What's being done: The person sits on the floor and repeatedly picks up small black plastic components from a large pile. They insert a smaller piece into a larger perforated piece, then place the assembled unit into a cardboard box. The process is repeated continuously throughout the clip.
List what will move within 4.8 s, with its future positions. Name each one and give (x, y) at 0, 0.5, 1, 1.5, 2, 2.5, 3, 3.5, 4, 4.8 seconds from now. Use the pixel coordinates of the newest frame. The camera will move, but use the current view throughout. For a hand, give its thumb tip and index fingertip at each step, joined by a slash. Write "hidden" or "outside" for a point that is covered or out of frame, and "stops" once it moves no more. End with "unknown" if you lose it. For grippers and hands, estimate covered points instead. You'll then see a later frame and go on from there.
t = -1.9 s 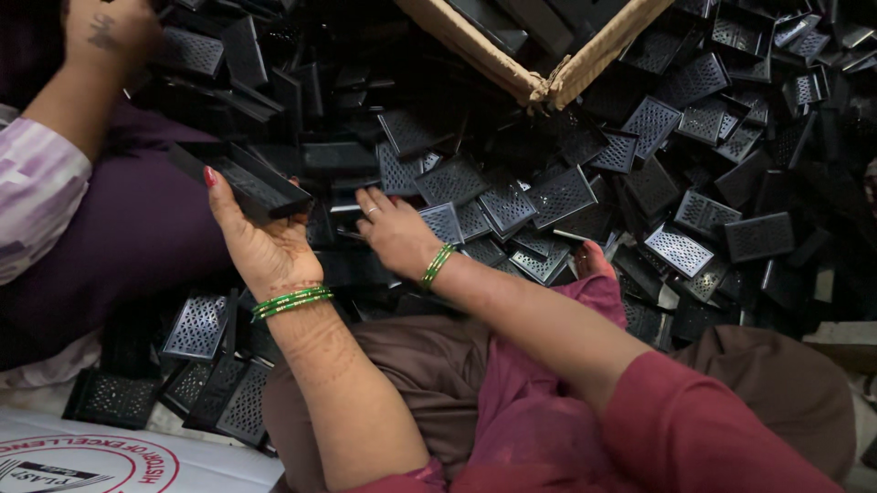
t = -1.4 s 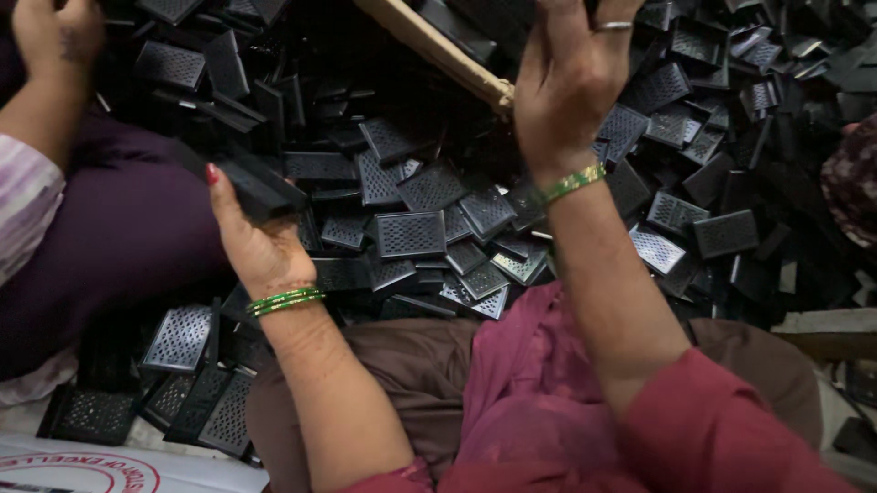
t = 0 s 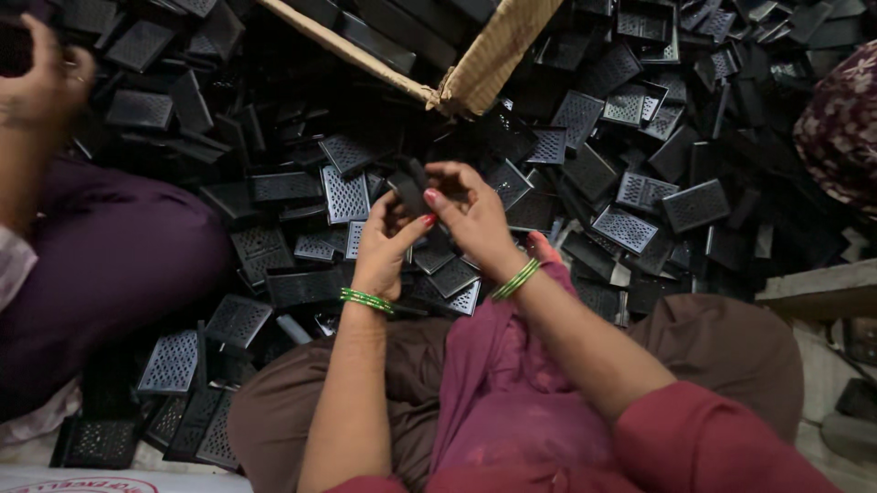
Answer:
black perforated plastic case: (401, 192) (424, 211) (422, 212) (423, 223) (382, 199) (418, 117) (453, 41) (482, 54) hidden hidden
black plastic insert: (415, 185) (432, 209) (429, 211) hidden hidden hidden hidden hidden hidden hidden
black perforated plastic case: (284, 188) (284, 188) (284, 188) (284, 188) (284, 188) (301, 188) (310, 189) (337, 199) (335, 193) (379, 224)
left hand: (427, 223)/(411, 190) (434, 242)/(422, 188) (432, 247)/(427, 215) (395, 202)/(398, 200) (339, 187)/(354, 188) (319, 214)/(305, 204) (322, 188)/(306, 190) (320, 180)/(313, 185) (295, 183)/(303, 179) (349, 182)/(375, 195)
right hand: (431, 193)/(433, 170) (439, 227)/(428, 165) (431, 219)/(414, 174) (435, 187)/(434, 197) (399, 206)/(419, 172) outside (483, 178)/(500, 155) (459, 76)/(474, 52) outside (442, 217)/(431, 185)

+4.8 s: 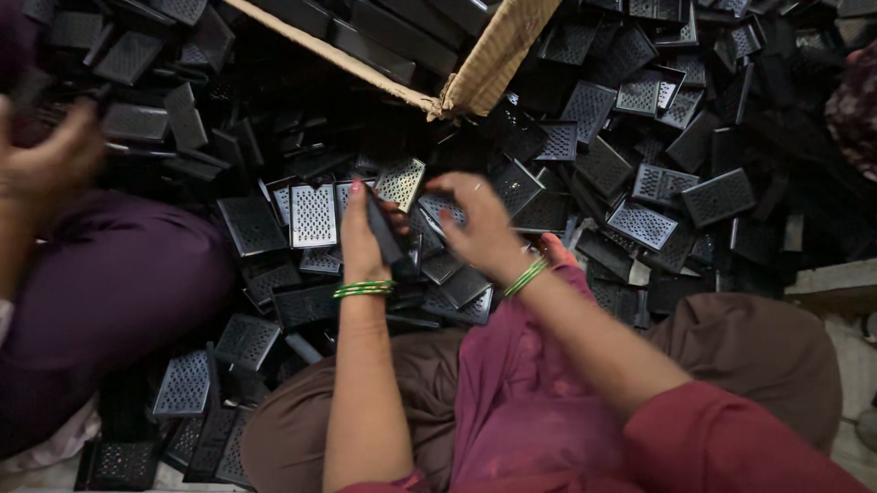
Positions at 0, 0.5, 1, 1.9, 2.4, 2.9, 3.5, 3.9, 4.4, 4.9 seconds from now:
black perforated plastic case: (385, 230) (379, 216) (394, 208) (391, 211) (390, 208) (386, 209) (388, 206) (392, 211) (390, 211) (443, 229)
black plastic insert: (515, 189) (508, 190) (402, 212) hidden hidden hidden hidden hidden hidden hidden
left hand: (353, 188)/(381, 199) (327, 189)/(370, 161) (352, 198)/(372, 165) (350, 202)/(377, 168) (351, 201)/(374, 165) (351, 204)/(374, 166) (358, 203)/(379, 171) (359, 204)/(386, 175) (388, 210)/(385, 186) (420, 211)/(419, 213)
right hand: (450, 219)/(437, 187) (516, 224)/(523, 171) (391, 234)/(413, 188) (396, 235)/(406, 186) (400, 230)/(401, 183) (398, 232)/(395, 182) (400, 233)/(398, 182) (403, 234)/(403, 188) (408, 246)/(404, 198) (455, 199)/(456, 205)

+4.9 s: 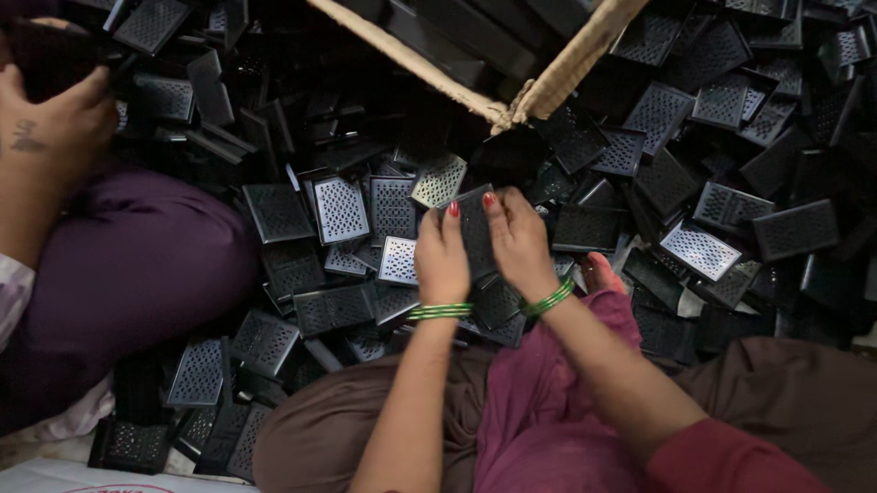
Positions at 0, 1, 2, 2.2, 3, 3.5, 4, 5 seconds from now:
black perforated plastic case: (438, 179) (438, 179) (439, 181) (439, 182) (387, 206) (421, 200) stops
black plastic insert: hidden hidden (514, 178) (532, 180) (449, 166) (426, 194) hidden hidden
left hand: (451, 208)/(449, 209) (427, 207)/(388, 190) (434, 189)/(411, 176) (429, 183)/(420, 173) (329, 192)/(378, 162) (377, 182)/(406, 159) (376, 183)/(405, 157) (396, 176)/(403, 165)
right hand: (491, 198)/(490, 204) (602, 21)/outside (508, 203)/(515, 197) (544, 182)/(545, 176) (437, 181)/(456, 147) (419, 217)/(438, 166) (420, 211)/(433, 162) (445, 186)/(442, 157)

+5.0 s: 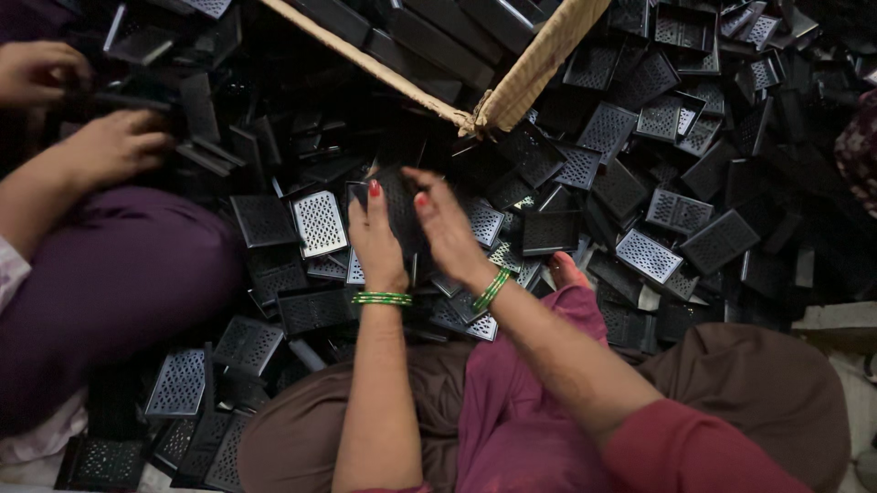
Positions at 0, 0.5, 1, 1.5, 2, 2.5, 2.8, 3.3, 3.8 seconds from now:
black perforated plastic case: (400, 208) (424, 219) (436, 219) hidden hidden hidden hidden hidden hidden
black perforated plastic case: (265, 220) (265, 220) (265, 220) (265, 220) (265, 220) (264, 216) (274, 218) (409, 187) (425, 209)
black plastic insert: hidden hidden hidden hidden hidden (461, 200) (471, 201) (481, 195) (432, 210)
shiny perforated plastic piece: (367, 266) (367, 266) (367, 266) (367, 266) (424, 238) (429, 254) (429, 254) (429, 254) hidden
left hand: (376, 189)/(382, 180) (403, 198)/(400, 202) (404, 193)/(411, 202) (400, 231)/(354, 222) (425, 268)/(380, 237) (303, 236)/(235, 225) (306, 235)/(248, 229) (388, 209)/(416, 197) (396, 200)/(427, 191)
right hand: (423, 197)/(419, 171) (441, 194)/(443, 203) (447, 180)/(449, 201) (515, 23)/outside (492, 170)/(498, 165) (451, 214)/(462, 185) (455, 217)/(470, 194) (464, 218)/(496, 171) (413, 238)/(434, 182)

